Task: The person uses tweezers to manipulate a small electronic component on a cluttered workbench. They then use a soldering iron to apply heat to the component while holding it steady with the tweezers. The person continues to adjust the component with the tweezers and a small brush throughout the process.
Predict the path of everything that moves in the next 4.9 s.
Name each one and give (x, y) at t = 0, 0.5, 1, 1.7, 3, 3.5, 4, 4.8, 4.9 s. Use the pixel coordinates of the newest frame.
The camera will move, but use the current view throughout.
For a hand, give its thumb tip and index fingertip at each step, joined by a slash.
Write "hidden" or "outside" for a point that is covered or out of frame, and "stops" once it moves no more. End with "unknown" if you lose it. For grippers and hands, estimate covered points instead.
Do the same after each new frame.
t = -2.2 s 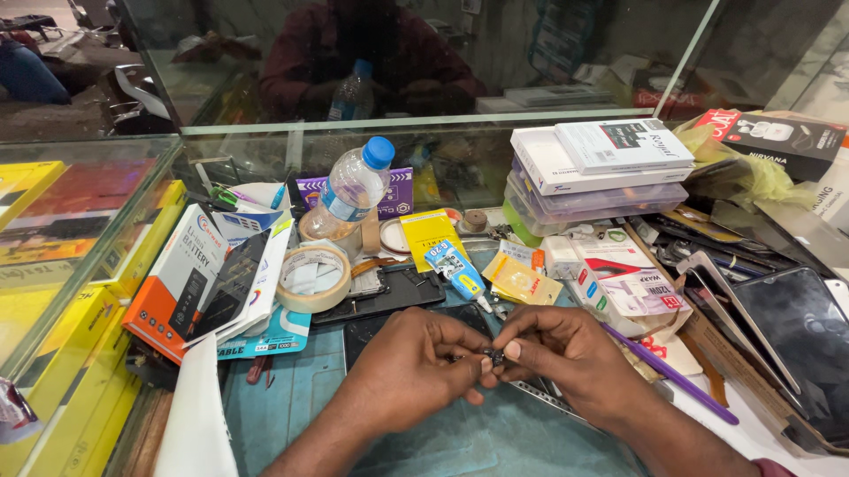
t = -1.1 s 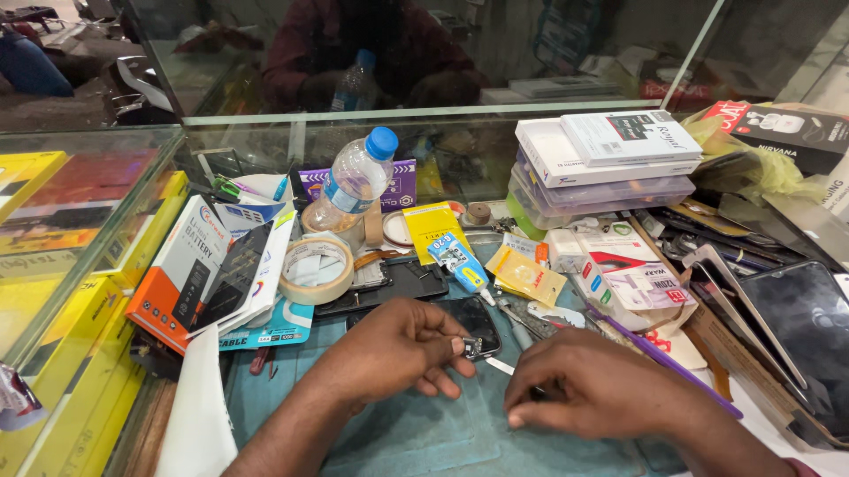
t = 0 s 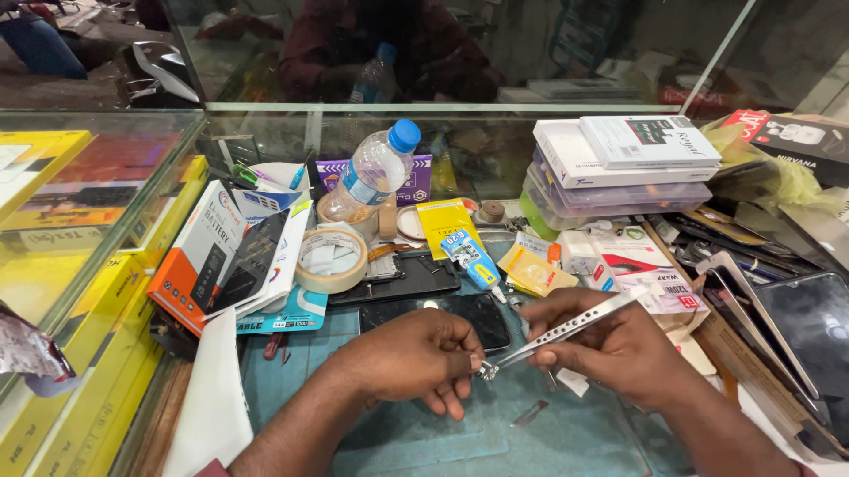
small circuit board: (486, 370) (490, 343) (497, 343) (496, 335) (494, 332) (476, 323) (478, 333) (481, 341) (481, 342)
perforated metal tweezers: (564, 330) (574, 350) (573, 352) (562, 356) (571, 340) (589, 331) (594, 358) (590, 372) (591, 377)
left hand: (476, 366)/(475, 375) (480, 341)/(484, 350) (495, 341)/(495, 354) (494, 329)/(493, 336) (503, 346)/(500, 349) (472, 325)/(474, 339) (472, 326)/(470, 345) stops
right hand: (547, 358)/(534, 317) (527, 351)/(526, 329) (521, 355)/(532, 334) (519, 355)/(532, 334) (528, 333)/(533, 314) (556, 333)/(531, 306) (536, 360)/(530, 328) (535, 370)/(522, 350) (532, 370)/(521, 349)

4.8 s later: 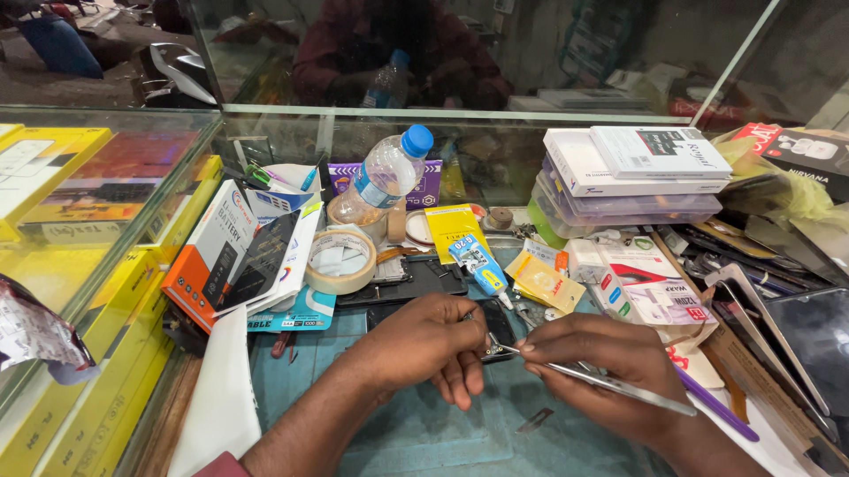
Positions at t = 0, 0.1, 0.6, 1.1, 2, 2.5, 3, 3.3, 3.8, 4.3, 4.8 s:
small circuit board: (490, 346) (491, 346) (492, 347) (492, 349) (497, 356) (492, 367) (488, 394) (480, 413) stops
perforated metal tweezers: (600, 380) (601, 385) (607, 383) (602, 386) (609, 365) (615, 324) (610, 327) (585, 328) (582, 347) (588, 368) (580, 377)
left hand: (483, 333)/(480, 355) (483, 333)/(480, 355) (485, 339)/(483, 359) (486, 342)/(485, 361) (494, 356)/(493, 374) (492, 381)/(488, 384) (487, 408)/(480, 408) (476, 434)/(467, 429) (465, 434)/(456, 419) (461, 427)/(461, 416) (448, 429)/(461, 415)
right hand: (544, 376)/(532, 356) (541, 376)/(531, 354) (544, 377)/(538, 357) (544, 379)/(535, 360) (552, 362)/(546, 342) (560, 329)/(556, 327) (556, 336)/(553, 335) (544, 340)/(545, 342) (533, 375)/(533, 373) (538, 388)/(539, 375) (541, 402)/(536, 385)

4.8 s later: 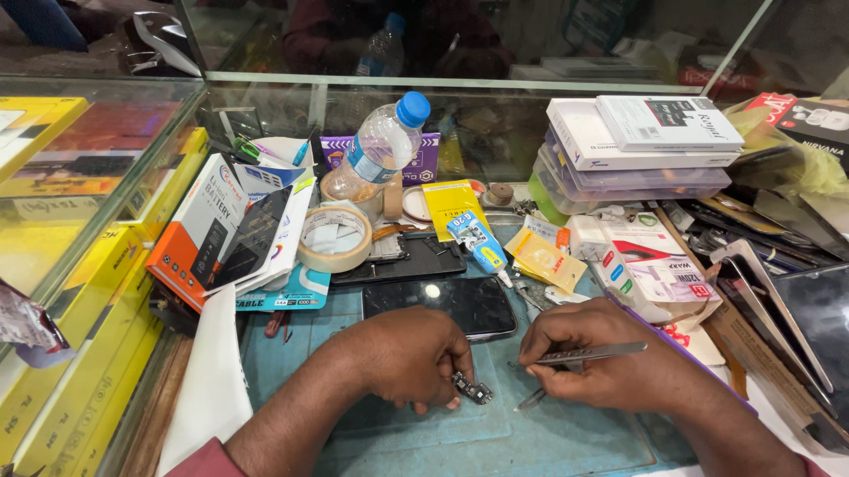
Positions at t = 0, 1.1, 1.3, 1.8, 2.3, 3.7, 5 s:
perforated metal tweezers: (581, 355) (572, 365) (579, 404) (579, 404) (579, 404) hidden hidden
small scalpel blade: (531, 400) (531, 400) (531, 400) hidden hidden (477, 381) (479, 394)
left hand: (445, 408)/(457, 393) (460, 397)/(454, 399) (454, 408)/(454, 397) (456, 402)/(450, 398) (462, 401)/(458, 398) (455, 395)/(445, 399) (453, 398)/(446, 399)
right hand: (540, 381)/(535, 364) (552, 404)/(593, 379) (556, 406)/(603, 395) (532, 412)/(528, 404) (517, 384)/(504, 366) (498, 391)/(481, 375) (500, 400)/(483, 389)

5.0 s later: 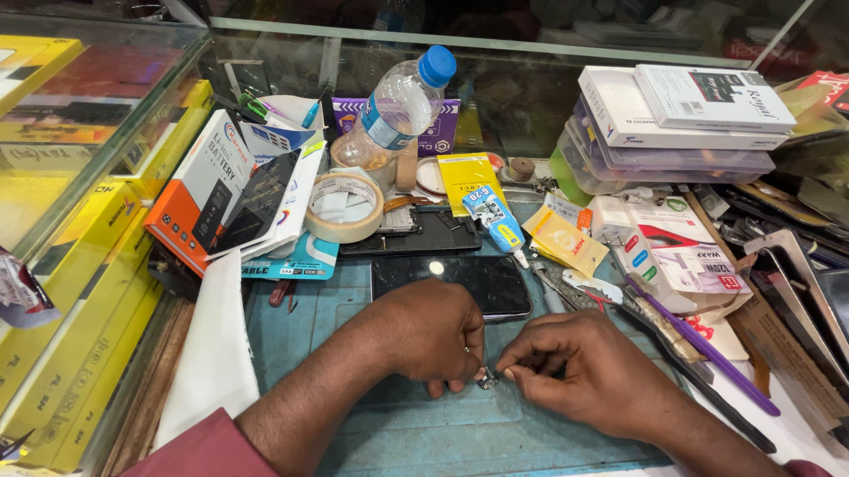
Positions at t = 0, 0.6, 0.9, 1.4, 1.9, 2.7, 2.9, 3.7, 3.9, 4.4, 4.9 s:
small circuit board: (484, 378) (486, 377) (486, 378) (488, 377) (485, 378) (487, 377) (484, 379) (493, 359) (490, 367) stops
small scalpel blade: (496, 374) (494, 364) (494, 365) (494, 365) (492, 365) (500, 354) (499, 354) (525, 348) (524, 356) hidden hidden
left hand: (469, 377)/(462, 377) (469, 376)/(462, 377) (469, 376)/(462, 377) (470, 376)/(463, 377) (469, 376)/(464, 378) (468, 375)/(463, 377) (465, 376)/(464, 375) (466, 364)/(471, 370) (467, 370)/(461, 383) (479, 388)/(448, 398) (481, 390)/(455, 398)
right hand: (517, 382)/(500, 369) (513, 372)/(498, 358) (510, 372)/(496, 359) (512, 372)/(498, 360) (509, 371)/(495, 359) (516, 361)/(509, 352) (515, 363)/(509, 352) (519, 360)/(518, 347) (516, 371)/(514, 353) (503, 377)/(508, 365) (514, 385)/(514, 371)

